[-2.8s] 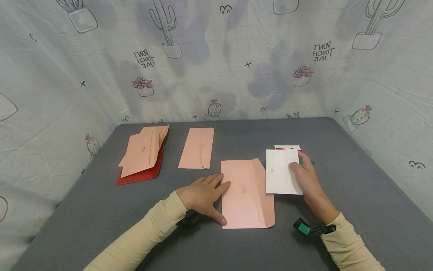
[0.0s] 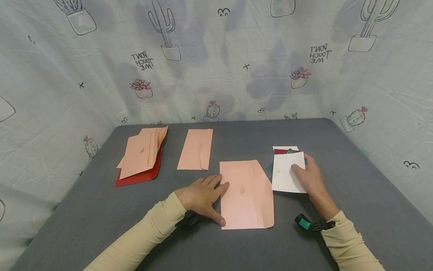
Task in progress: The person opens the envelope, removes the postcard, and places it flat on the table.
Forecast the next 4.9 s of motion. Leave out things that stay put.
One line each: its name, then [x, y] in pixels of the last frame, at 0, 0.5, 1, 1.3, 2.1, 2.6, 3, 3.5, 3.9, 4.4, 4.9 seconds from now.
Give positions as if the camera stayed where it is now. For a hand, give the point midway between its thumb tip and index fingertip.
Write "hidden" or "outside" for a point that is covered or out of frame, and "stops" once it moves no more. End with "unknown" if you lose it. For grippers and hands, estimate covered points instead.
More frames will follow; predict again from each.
right hand: [300, 161] [303, 161] [304, 161] [304, 162] [302, 165] [304, 166] [303, 167] [302, 158] [300, 163] [296, 168] [284, 167]

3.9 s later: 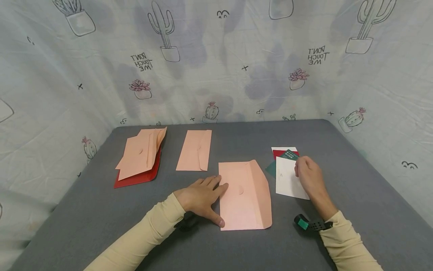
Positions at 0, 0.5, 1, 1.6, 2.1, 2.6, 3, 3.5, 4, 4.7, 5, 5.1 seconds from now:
pink envelope: [244, 196] [244, 196] [244, 196] [244, 196] [244, 194] [244, 194] [246, 191] [252, 175] [256, 164] [240, 147] [233, 140] [232, 140]
right hand: [298, 164] [295, 169] [283, 168] [260, 178] [260, 180] [259, 181] [257, 181] [265, 169] [269, 163] [263, 171] [266, 176] [267, 176]

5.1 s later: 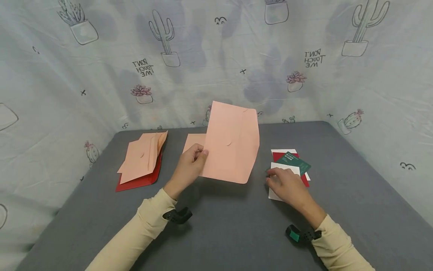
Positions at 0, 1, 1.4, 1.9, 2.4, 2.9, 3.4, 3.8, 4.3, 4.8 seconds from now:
pink envelope: [231, 142] [151, 135] [142, 144] [135, 157] [139, 164] stops
pink envelope: [194, 144] [194, 144] [194, 144] [194, 144] [194, 144] [194, 144] [194, 144] [198, 154] [202, 159] [205, 164]
left hand: [204, 154] [127, 149] [117, 157] [110, 169] [115, 174] unknown

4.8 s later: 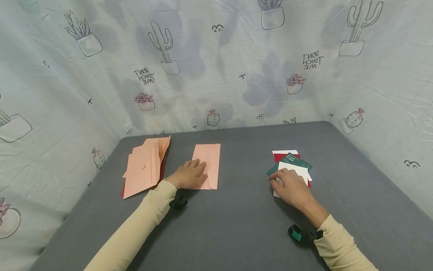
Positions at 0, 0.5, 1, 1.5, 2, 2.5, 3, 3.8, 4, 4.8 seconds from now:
pink envelope: [204, 166] [213, 179] [221, 188] [227, 199] [231, 201] [232, 201] [233, 201] [238, 202] stops
left hand: [203, 170] [212, 185] [223, 201] [231, 216] [241, 233] [229, 219] [231, 218] [228, 220] [227, 221] [223, 214]
right hand: [271, 181] [271, 181] [270, 180] [269, 180] [257, 185] [240, 201] [235, 212] [252, 190] [254, 191] [248, 202]

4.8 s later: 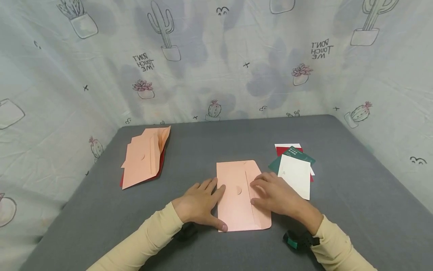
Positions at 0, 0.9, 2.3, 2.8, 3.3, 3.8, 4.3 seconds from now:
green postcard with white lettering: hidden hidden hidden [247, 187] [252, 191] [254, 193] [255, 194]
right hand: [250, 196] [249, 203] [243, 194] [244, 196] [248, 183] [257, 178] [257, 177]

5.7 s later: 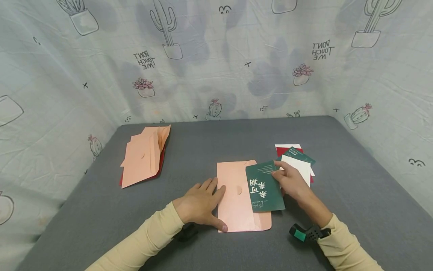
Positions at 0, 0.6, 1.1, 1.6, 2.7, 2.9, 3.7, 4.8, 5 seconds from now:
green postcard with white lettering: [265, 187] [270, 181] [275, 178] [279, 175] [288, 175] [288, 177] [288, 181] [286, 176] [286, 176]
right hand: [272, 168] [279, 162] [285, 158] [290, 156] [299, 159] [299, 162] [302, 164] [259, 185] [260, 188]

